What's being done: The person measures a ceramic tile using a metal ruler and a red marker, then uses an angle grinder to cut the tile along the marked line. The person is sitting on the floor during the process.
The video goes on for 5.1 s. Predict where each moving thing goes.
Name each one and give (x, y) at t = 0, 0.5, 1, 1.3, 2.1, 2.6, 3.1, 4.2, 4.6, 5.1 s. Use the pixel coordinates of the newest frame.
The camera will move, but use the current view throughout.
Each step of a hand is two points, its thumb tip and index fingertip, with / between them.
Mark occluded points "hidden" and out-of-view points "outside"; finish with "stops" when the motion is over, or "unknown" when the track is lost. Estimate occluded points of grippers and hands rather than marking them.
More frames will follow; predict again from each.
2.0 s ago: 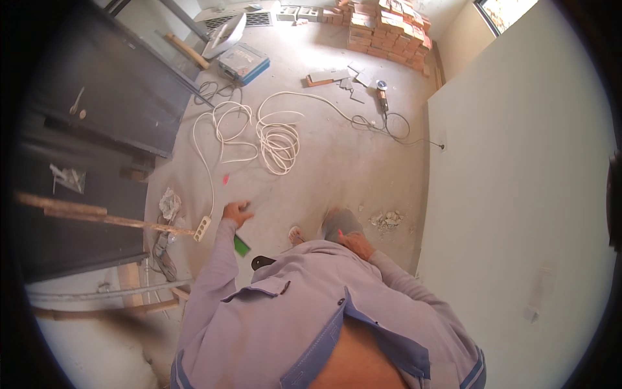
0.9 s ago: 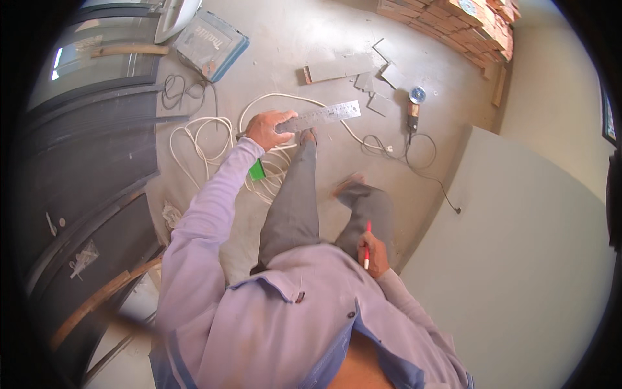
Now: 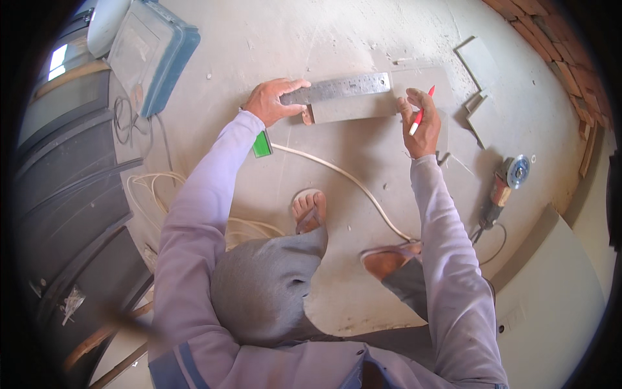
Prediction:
metal try square ruler with green handle: (313, 92) (313, 89) (317, 89) (316, 89) (315, 88) (309, 89) (310, 88) (315, 85) (316, 84) (299, 71)
red marker: (422, 111) (408, 97) (412, 100) (410, 100) (406, 98) (402, 97) (418, 106) (409, 94) (454, 116) (461, 121)
left hand: (300, 107)/(307, 85) (298, 101)/(306, 82) (300, 103)/(308, 80) (300, 102)/(307, 82) (299, 100)/(304, 80) (372, 116)/(371, 82) (370, 119)/(371, 81) unknown
right hand: (400, 100)/(411, 91) (386, 88)/(397, 80) (387, 89)/(399, 80) (387, 90)/(395, 80) (385, 89)/(392, 82) (383, 90)/(389, 82) (408, 90)/(407, 76) (395, 85)/(393, 79) (445, 98)/(438, 89) (461, 101)/(449, 91)

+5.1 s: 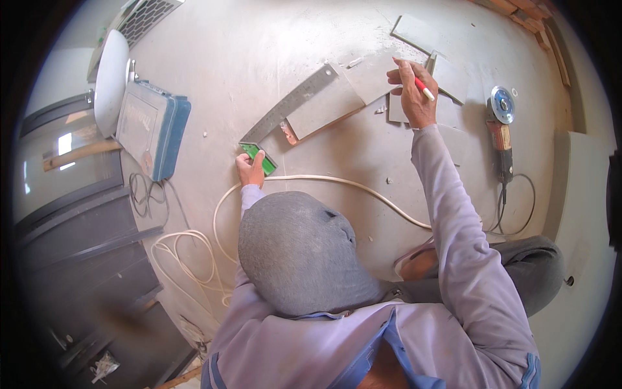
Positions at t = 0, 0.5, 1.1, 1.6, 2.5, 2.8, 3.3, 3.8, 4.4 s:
metal try square ruler with green handle: (279, 113) (264, 96) (326, 85) (328, 84) (331, 87) (330, 87) (328, 85) (329, 81) hidden
red marker: (417, 81) (457, 89) (440, 98) (387, 109) (378, 108) (375, 109) (375, 108) (353, 85) (351, 85)
left hand: (258, 152)/(247, 154) (276, 110)/(264, 85) (340, 137)/(349, 121) (342, 134)/(348, 115) (331, 144)/(342, 115) (331, 144)/(341, 115) (333, 143)/(343, 116) (335, 140)/(345, 116) unknown
right hand: (403, 62)/(394, 63) (440, 60)/(426, 58) (420, 79)/(412, 78) (366, 111)/(368, 98) (359, 117)/(361, 98) (358, 117)/(360, 99) (361, 112)/(364, 98) (348, 84)/(350, 79) (348, 84)/(350, 81)

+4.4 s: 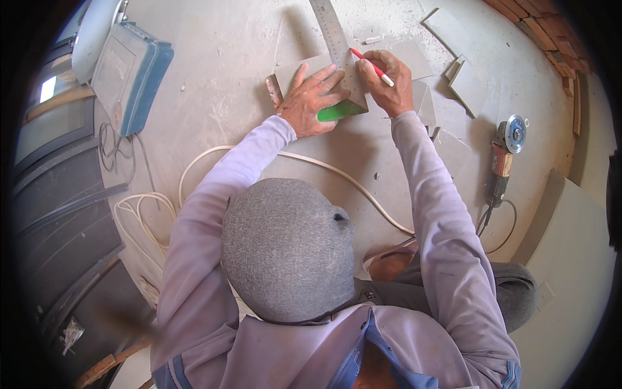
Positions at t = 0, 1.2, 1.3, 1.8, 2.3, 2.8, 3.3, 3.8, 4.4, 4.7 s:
metal try square ruler with green handle: hidden (289, 78) (255, 91) (241, 108) (236, 105) stops
red marker: (373, 67) (390, 166) (392, 167) (395, 182) (406, 175) stops
red angle grinder: (502, 162) (502, 162) (502, 162) (502, 162) (498, 156) (498, 161) (439, 117) (317, 126) (319, 113) (315, 102)
right hand: (363, 62)/(365, 59) (384, 175)/(387, 176) (383, 172)/(385, 174) (391, 171)/(390, 161) (487, 159)/(510, 157) (483, 173)/(499, 170) (414, 146)/(430, 113) (315, 172)/(339, 108) (314, 161)/(340, 112) (310, 152)/(336, 112)

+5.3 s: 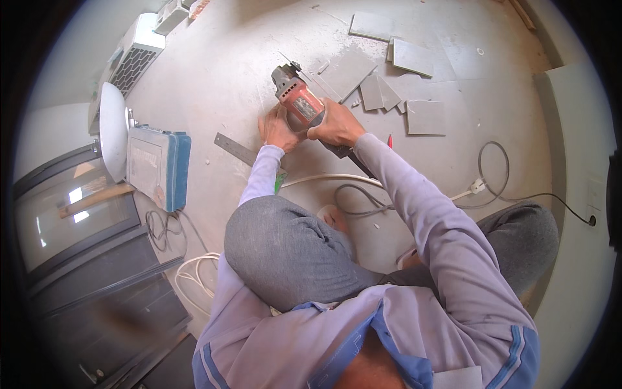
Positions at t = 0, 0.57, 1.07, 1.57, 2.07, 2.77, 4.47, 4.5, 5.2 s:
red angle grinder: (303, 105) (291, 115) (289, 120) (307, 100) stops
left hand: (308, 128)/(284, 101) (261, 117)/(292, 103) (264, 114)/(290, 104) (303, 125)/(281, 102) (311, 126)/(289, 95) stops
right hand: (312, 134)/(321, 110) (301, 146)/(305, 113) (299, 151)/(310, 125) (314, 130)/(327, 112) stops

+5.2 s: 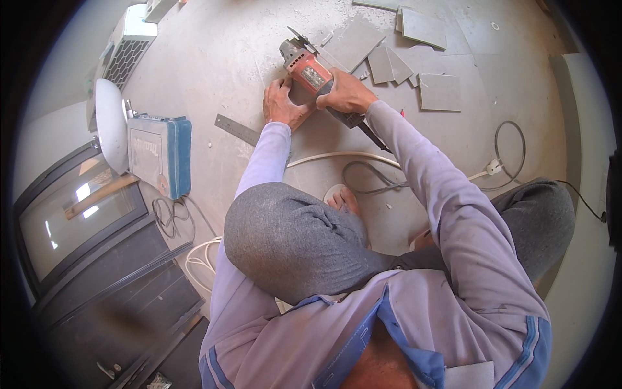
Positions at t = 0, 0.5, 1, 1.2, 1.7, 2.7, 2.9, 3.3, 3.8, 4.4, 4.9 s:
right hand: (320, 105)/(330, 83) (320, 105)/(330, 84) (319, 105)/(329, 93) (319, 105)/(330, 94) (320, 105)/(330, 97) (323, 108)/(333, 98) (322, 108)/(332, 98) (324, 110)/(334, 101) (325, 111)/(336, 101) (323, 110)/(333, 102) (328, 113)/(338, 104)

